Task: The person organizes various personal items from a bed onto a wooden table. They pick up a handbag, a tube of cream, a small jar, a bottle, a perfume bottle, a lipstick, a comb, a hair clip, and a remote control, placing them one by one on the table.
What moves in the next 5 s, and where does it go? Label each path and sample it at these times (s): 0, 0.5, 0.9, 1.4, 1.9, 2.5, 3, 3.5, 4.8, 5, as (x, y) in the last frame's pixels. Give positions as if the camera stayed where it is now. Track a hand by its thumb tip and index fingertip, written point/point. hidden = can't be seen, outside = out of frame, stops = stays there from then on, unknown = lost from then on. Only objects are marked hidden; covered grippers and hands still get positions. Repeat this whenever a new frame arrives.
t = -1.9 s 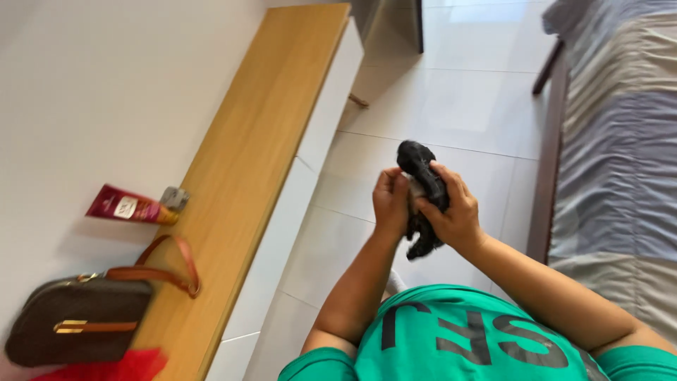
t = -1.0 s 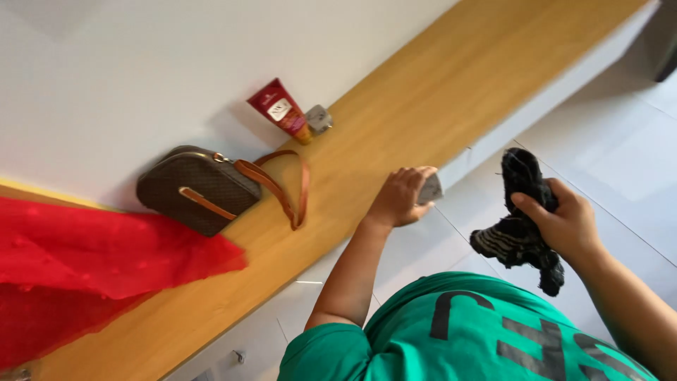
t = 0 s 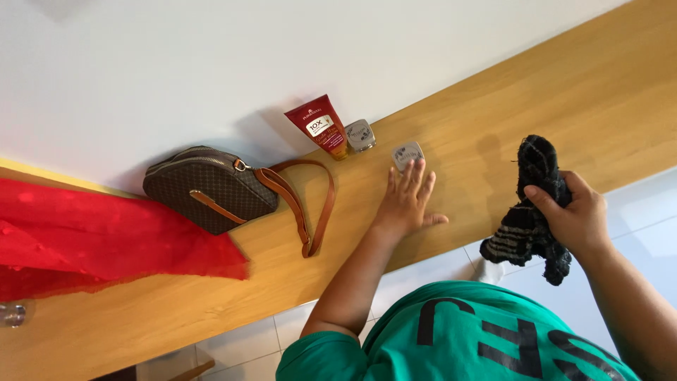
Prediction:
black plaid cloth: (532, 214) (534, 214) (541, 179) (478, 145) (480, 147) (616, 341) outside outside outside outside
small square grey jar: (407, 158) (420, 157) (419, 153) (393, 125) (421, 131) stops
left hand: (445, 222)/(430, 173) (432, 188)/(421, 154) (392, 172)/(406, 153) (394, 180)/(388, 165) (397, 179)/(390, 165) (512, 234)/(518, 220) outside outside outside (378, 370)/(409, 360)
right hand: (529, 190)/(542, 184) (531, 162)/(532, 163) (465, 175)/(448, 151) (403, 144)/(390, 129) (402, 146)/(400, 118) (617, 298)/(633, 287) outside outside outside outside

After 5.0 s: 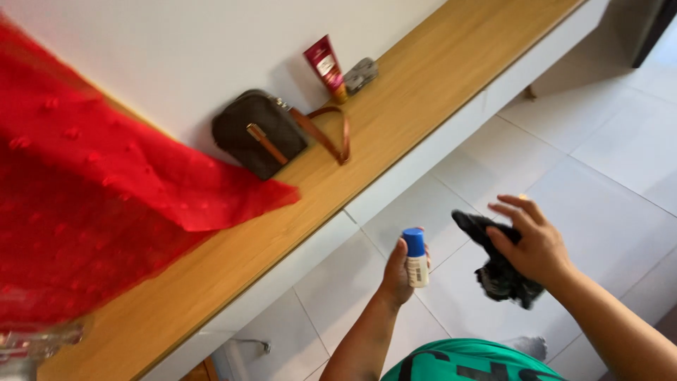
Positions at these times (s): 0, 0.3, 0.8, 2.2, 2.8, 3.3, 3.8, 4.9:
black plaid cloth: (499, 265) (417, 225) (431, 194) (400, 197) (440, 247) (462, 259) (451, 197) (481, 89)
white roll-on bottle with blue cap: (416, 257) (373, 212) (413, 104) (367, 170) (428, 248) (452, 217) (411, 148) (370, 77)
left hand: (399, 241)/(421, 233) (384, 230)/(381, 207) (447, 152)/(430, 127) (364, 185)/(367, 170) (390, 252)/(389, 214) (459, 214)/(427, 207) (401, 151)/(386, 143) (379, 80)/(371, 66)
right hand: (492, 231)/(493, 206) (432, 180)/(423, 176) (428, 141)/(406, 148) (384, 187)/(369, 162) (435, 244)/(420, 219) (408, 203)/(397, 217) (417, 149)/(408, 160) (482, 64)/(478, 66)

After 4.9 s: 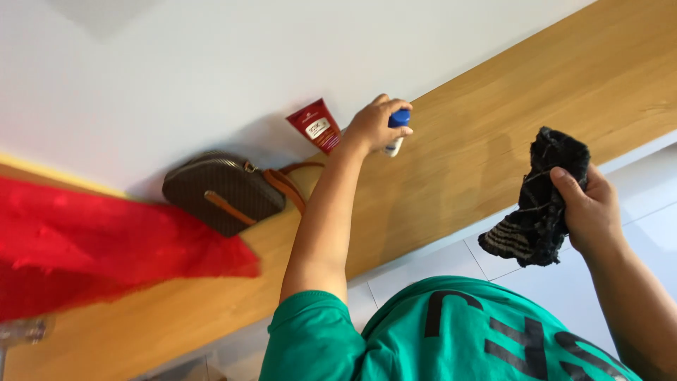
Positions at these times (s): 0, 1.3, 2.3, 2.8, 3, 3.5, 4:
black plaid cloth: (540, 201) (552, 241) outside outside outside outside outside
white roll-on bottle with blue cap: (397, 131) (400, 88) stops
left hand: (410, 134)/(408, 109) (480, 131)/(475, 115) outside outside outside outside outside
right hand: (558, 170)/(552, 166) (568, 212)/(563, 215) outside outside outside outside outside

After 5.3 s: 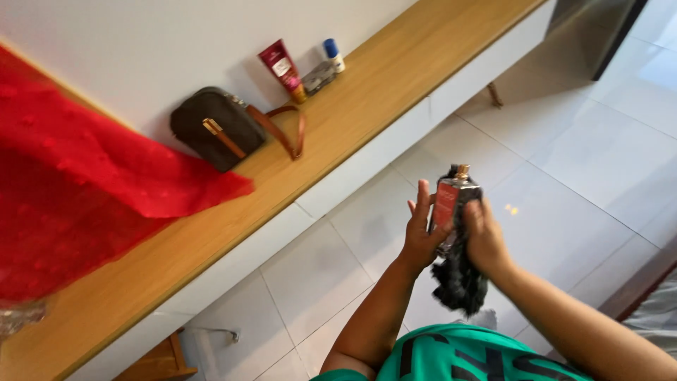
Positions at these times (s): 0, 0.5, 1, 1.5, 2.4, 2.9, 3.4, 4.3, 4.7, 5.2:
black plaid cloth: (460, 262) (362, 285) (340, 281) (338, 219) (435, 186) (474, 137) (434, 85) (428, 76) (440, 92) (576, 108)
clear glass perfume bottle with pink label: (452, 207) (335, 224) (279, 245) (303, 212) (392, 124) (396, 106) (345, 45) (340, 46) (336, 44) (331, 40)
left hand: (444, 220)/(424, 184) (332, 233)/(342, 208) (313, 257)/(282, 229) (310, 220)/(300, 206) (399, 133)/(374, 121) (407, 134)/(394, 113) (353, 73)/(345, 56) (346, 66)/(338, 55) (368, 62)/(362, 42) (517, 105)/(529, 95)
right hand: (466, 206)/(466, 192) (353, 255)/(373, 212) (328, 240)/(322, 237) (332, 235)/(328, 214) (436, 149)/(439, 152) (475, 104)/(478, 104) (431, 60)/(437, 60) (417, 52)/(423, 52) (441, 68)/(446, 67) (593, 113)/(590, 111)

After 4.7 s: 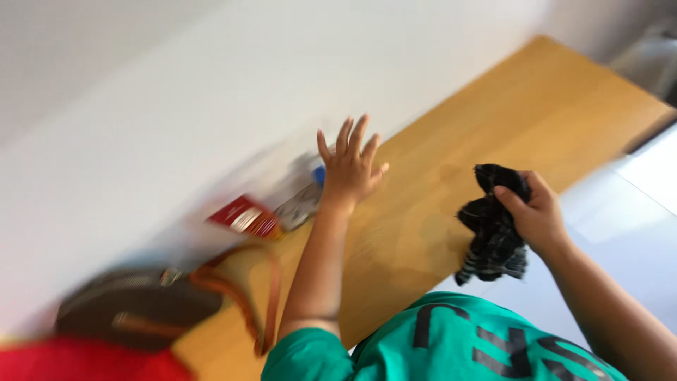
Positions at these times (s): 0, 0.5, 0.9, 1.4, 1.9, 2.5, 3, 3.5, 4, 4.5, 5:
black plaid cloth: (494, 224) outside outside outside outside outside outside outside outside outside outside
clear glass perfume bottle with pink label: (332, 152) (313, 146) stops
left hand: (385, 168)/(376, 137) (620, 279)/(640, 265) outside outside outside outside outside outside outside outside outside
right hand: (498, 189)/(504, 184) outside outside outside outside outside outside outside outside outside outside

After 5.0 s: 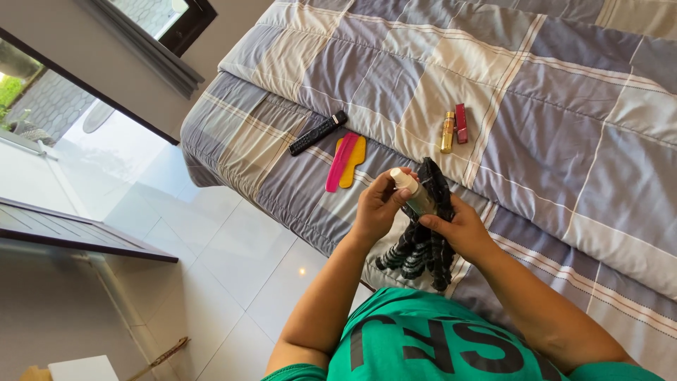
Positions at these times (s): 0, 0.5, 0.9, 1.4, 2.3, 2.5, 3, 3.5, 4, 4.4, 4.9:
black plaid cloth: (429, 235) (440, 223) (421, 197) (380, 263) outside outside outside outside outside outside outside
grey-green spray bottle with white cap: (413, 193) (424, 206) (402, 206) (349, 255) outside outside outside outside outside outside outside
left hand: (408, 192)/(409, 172) (429, 217)/(427, 198) (417, 218)/(405, 198) (358, 260)/(352, 247) outside outside outside outside outside outside outside
right hand: (424, 219)/(425, 201) (430, 215)/(436, 190) (426, 216)/(421, 183) (379, 208)/(370, 212) outside outside outside outside outside outside outside

